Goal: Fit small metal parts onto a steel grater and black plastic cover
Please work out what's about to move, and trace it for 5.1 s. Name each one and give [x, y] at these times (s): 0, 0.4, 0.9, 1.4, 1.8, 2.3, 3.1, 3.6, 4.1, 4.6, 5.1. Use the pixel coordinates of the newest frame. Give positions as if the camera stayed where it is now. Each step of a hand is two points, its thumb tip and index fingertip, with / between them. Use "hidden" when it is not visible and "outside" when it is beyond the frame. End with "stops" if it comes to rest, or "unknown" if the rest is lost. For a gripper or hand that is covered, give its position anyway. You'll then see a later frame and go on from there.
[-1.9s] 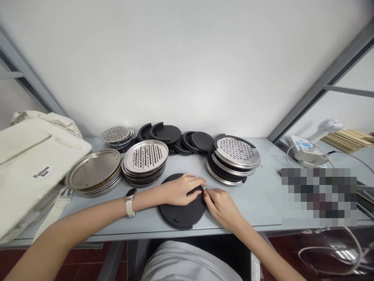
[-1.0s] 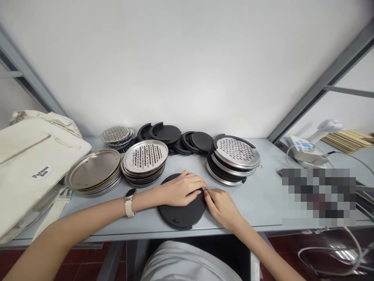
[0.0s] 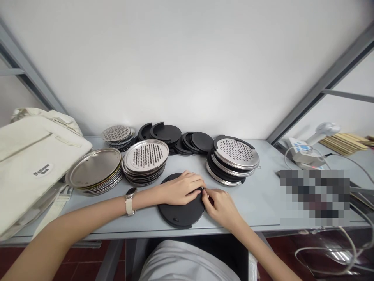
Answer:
right hand: [203, 191]/[205, 202] [203, 190]/[206, 203] [204, 191]/[206, 204] [205, 191]/[208, 205] [204, 190]/[207, 204] [205, 190]/[208, 205] [203, 192]/[211, 205] [205, 191]/[212, 205] [204, 191]/[210, 206] stops

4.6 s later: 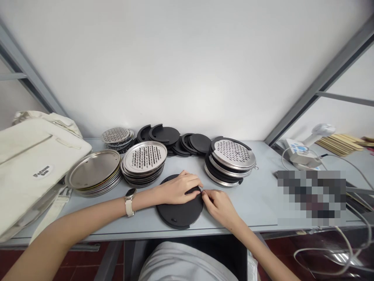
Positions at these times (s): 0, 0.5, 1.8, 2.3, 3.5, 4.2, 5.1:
left hand: [198, 192]/[203, 191] [198, 193]/[203, 191] [199, 192]/[202, 191] [199, 192]/[202, 192] [199, 191]/[206, 189] [199, 189]/[208, 189] [194, 186]/[205, 189]

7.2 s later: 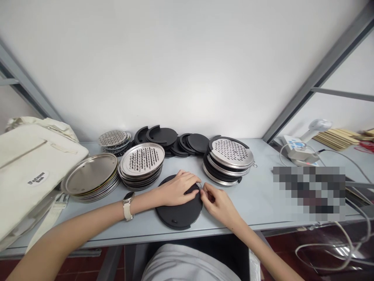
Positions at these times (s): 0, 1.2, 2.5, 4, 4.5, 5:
right hand: [202, 191]/[207, 200] [202, 190]/[200, 196] [203, 189]/[200, 196] [202, 190]/[200, 196] [202, 189]/[198, 194] [202, 191]/[204, 201]

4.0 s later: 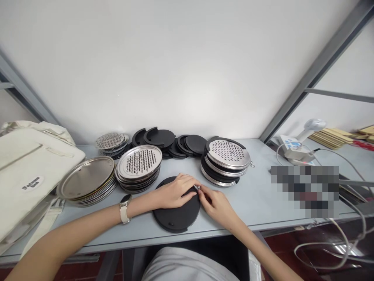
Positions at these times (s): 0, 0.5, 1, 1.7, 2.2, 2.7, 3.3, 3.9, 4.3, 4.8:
right hand: [200, 191]/[198, 198] [199, 191]/[196, 196] [199, 193]/[202, 202] [199, 193]/[203, 202] [199, 193]/[204, 202] [199, 193]/[205, 202] [199, 193]/[205, 202] [198, 193]/[205, 203] [198, 193]/[204, 204] [199, 192]/[208, 202]

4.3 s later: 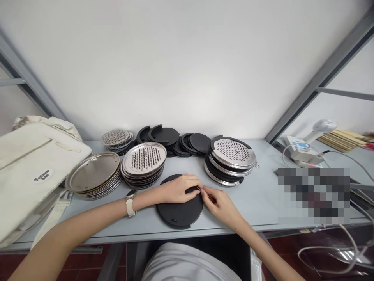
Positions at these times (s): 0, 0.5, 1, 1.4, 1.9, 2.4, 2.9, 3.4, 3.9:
round black plastic cover: [179, 202] [179, 201] [179, 202] [179, 201] [180, 201] [181, 202] [189, 200] stops
small metal ring clip: [200, 188] [200, 185] [201, 186] [200, 185] [200, 185] [201, 185] [206, 182] stops
left hand: [199, 192]/[204, 193] [199, 192]/[206, 184] [197, 192]/[205, 188] [198, 191]/[203, 188] [198, 192]/[205, 183] [195, 207]/[202, 186] [194, 213]/[202, 186] [191, 201]/[203, 194] [190, 201]/[204, 194]
right hand: [202, 191]/[208, 202] [203, 190]/[211, 200] [202, 191]/[210, 201] [203, 189]/[204, 199] [203, 190]/[205, 195] [203, 190]/[207, 197] [208, 185]/[212, 193] [210, 185]/[211, 190] [211, 182]/[212, 189]

